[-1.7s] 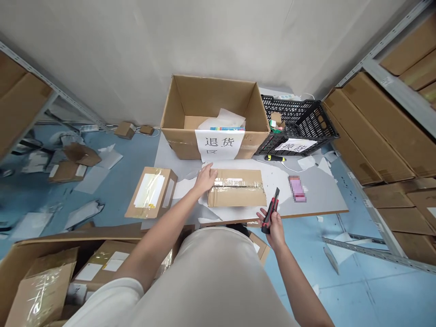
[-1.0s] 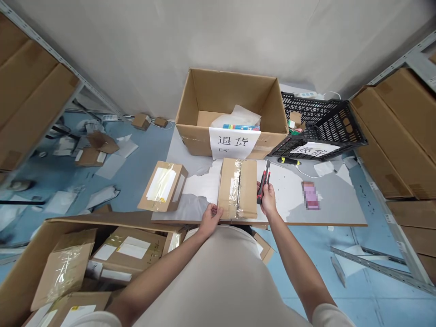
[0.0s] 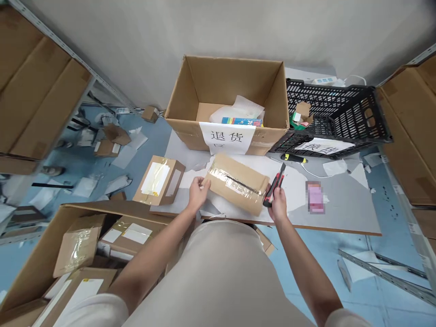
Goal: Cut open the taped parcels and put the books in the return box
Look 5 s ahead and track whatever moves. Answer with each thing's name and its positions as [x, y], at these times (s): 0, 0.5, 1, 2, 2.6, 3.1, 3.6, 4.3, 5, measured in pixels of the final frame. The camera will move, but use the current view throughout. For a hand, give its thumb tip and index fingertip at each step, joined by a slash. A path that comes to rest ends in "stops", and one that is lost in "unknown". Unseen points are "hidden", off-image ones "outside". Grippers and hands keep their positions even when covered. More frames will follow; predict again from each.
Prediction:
red and black utility knife: [275, 185] [280, 200] [281, 198] [286, 204] [274, 192] [275, 199] [275, 208] stops
left hand: [209, 181]/[205, 180] [230, 198]/[222, 172] [232, 203]/[220, 174] [233, 202]/[220, 174] [228, 205]/[227, 189] [228, 213]/[228, 194] [227, 217]/[226, 195] [229, 209]/[227, 195] [221, 167]/[223, 162]
right hand: [276, 187]/[273, 187] [284, 201]/[279, 199] [283, 199]/[277, 198] [294, 211]/[287, 205] [274, 203]/[277, 194] [246, 180]/[243, 166] [248, 159]/[257, 161] [256, 175]/[257, 167] [244, 219]/[238, 213]

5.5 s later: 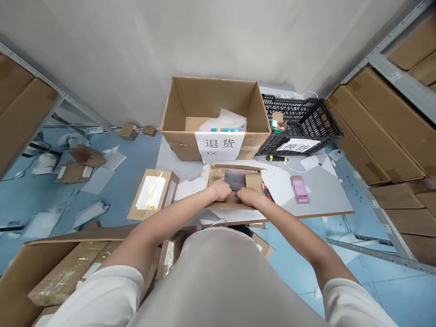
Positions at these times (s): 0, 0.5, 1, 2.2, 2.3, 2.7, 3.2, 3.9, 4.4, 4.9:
larger taped cardboard parcel: [235, 187] [234, 184] [233, 182] [235, 174] stops
black and orange book: hidden [234, 179] [234, 179] [250, 161] [246, 158] [238, 168] [242, 174] [261, 168] [255, 172] [282, 193]
white foam wrapping sheet: [235, 179] [235, 179] [235, 179] [249, 165] [241, 162] [246, 168] [197, 175] [194, 208] [190, 204] [190, 204]
left hand: [230, 199]/[226, 200] [213, 199]/[219, 166] [210, 200]/[214, 164] [237, 168]/[232, 164] [230, 165]/[224, 161] [219, 167]/[217, 164] [175, 174]/[178, 173] [194, 202]/[189, 196] [231, 199]/[227, 189] [248, 201]/[251, 191]
right hand: [243, 198]/[239, 199] [251, 201]/[256, 178] [255, 187]/[252, 172] [278, 149]/[273, 146] [300, 146]/[295, 139] [281, 190]/[255, 169] [270, 186]/[262, 170] [281, 189]/[278, 175] [273, 172]/[268, 163] [284, 141]/[267, 135]

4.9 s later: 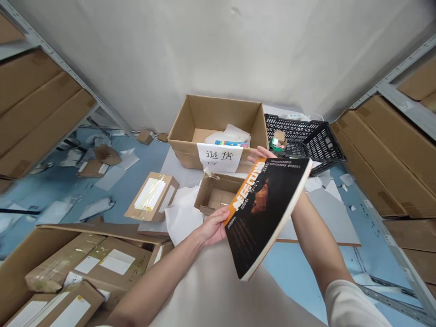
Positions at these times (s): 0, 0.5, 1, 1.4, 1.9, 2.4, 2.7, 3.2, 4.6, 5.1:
larger taped cardboard parcel: [218, 194] [218, 194] [218, 194] [218, 194] [218, 194] [218, 194] [218, 194] [218, 194] [241, 194] [323, 315]
black and orange book: [264, 209] [251, 185] [248, 185] [268, 196] [243, 191] [244, 196] [245, 191] [236, 129] [232, 141] [232, 141]
white foam wrapping sheet: [183, 214] [183, 214] [183, 214] [183, 214] [183, 214] [183, 214] [183, 214] [186, 211] hidden [279, 258]
left hand: [233, 213]/[239, 205] [221, 216]/[222, 202] [221, 210]/[219, 196] [233, 206]/[240, 198] [215, 204]/[226, 200] [217, 208]/[221, 201] [217, 201]/[220, 195] [188, 215]/[185, 207] unknown
right hand: [269, 159]/[257, 152] [272, 147]/[270, 156] [271, 148]/[268, 156] [292, 144]/[270, 140] [263, 162]/[260, 164] [272, 164]/[265, 164] [270, 155]/[263, 157] [254, 126]/[254, 126] [257, 227]/[262, 220] outside

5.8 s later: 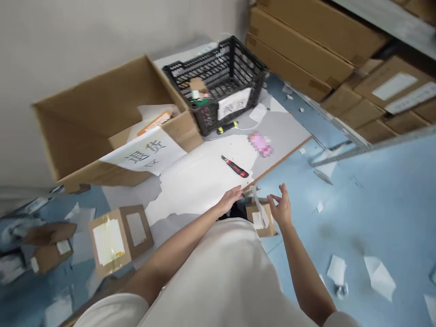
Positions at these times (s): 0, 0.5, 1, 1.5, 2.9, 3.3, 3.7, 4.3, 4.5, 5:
small taped parcel with white labels: [120, 239] [120, 239] [132, 228] [199, 184] stops
left hand: [242, 192]/[243, 186] [124, 256]/[111, 276] [126, 250]/[123, 251] [183, 203]/[174, 196] [193, 214]/[184, 205] [185, 210]/[185, 204] [181, 205]/[178, 199] [187, 211]/[180, 199] [181, 207]/[177, 198] [179, 201]/[181, 196]
right hand: [269, 197]/[283, 185] [157, 199]/[151, 190] [143, 210]/[138, 199] [219, 187]/[219, 177] [223, 193]/[218, 178] [220, 186]/[217, 179] [216, 177]/[215, 175] [220, 188]/[215, 175] [217, 181]/[214, 173] [216, 174]/[214, 173]

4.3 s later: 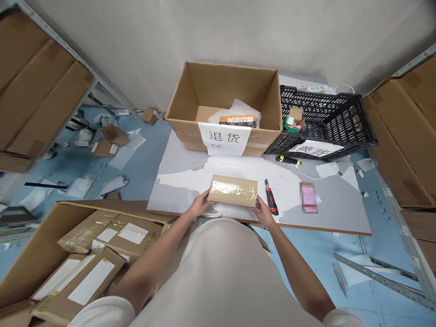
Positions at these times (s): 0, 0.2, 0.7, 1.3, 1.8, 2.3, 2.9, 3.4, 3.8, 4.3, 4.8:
red and black utility knife: [270, 197] [270, 197] [270, 197] [270, 197] [270, 197] [270, 197] [269, 190] [227, 183] [221, 181] [263, 185] [280, 192]
small taped parcel with white labels: [233, 192] [234, 190] [233, 191] [233, 191] [233, 187] stops
left hand: [215, 203]/[214, 189] [215, 196]/[213, 186] [214, 190]/[215, 186] [216, 204]/[215, 196] [216, 191]/[211, 184] [218, 192]/[212, 181] [217, 193]/[215, 184] [223, 200]/[231, 195] [224, 199]/[231, 194] [222, 198]/[231, 194] [228, 198]/[233, 192]
right hand: [251, 208]/[253, 192] [255, 200]/[254, 191] [256, 192]/[252, 190] [251, 208]/[251, 198] [255, 184]/[254, 189] [257, 181]/[254, 188] [268, 200]/[273, 193] [242, 189]/[228, 182] [237, 187]/[224, 182] [276, 192]/[258, 186] [286, 202]/[282, 191]

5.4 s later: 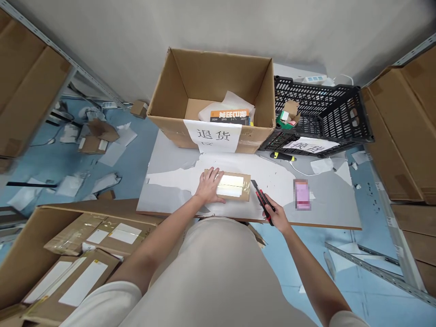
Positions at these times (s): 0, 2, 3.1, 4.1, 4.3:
red and black utility knife: [263, 202] [262, 201] [247, 191] [258, 189] [253, 180]
left hand: [225, 202]/[224, 172] [225, 195]/[222, 169] [216, 205]/[217, 191] [213, 187]/[204, 181] [212, 193]/[201, 181]
right hand: [266, 205]/[265, 194] [261, 203]/[256, 194] [248, 193]/[247, 191] [258, 191]/[257, 189] [256, 182]/[256, 180]

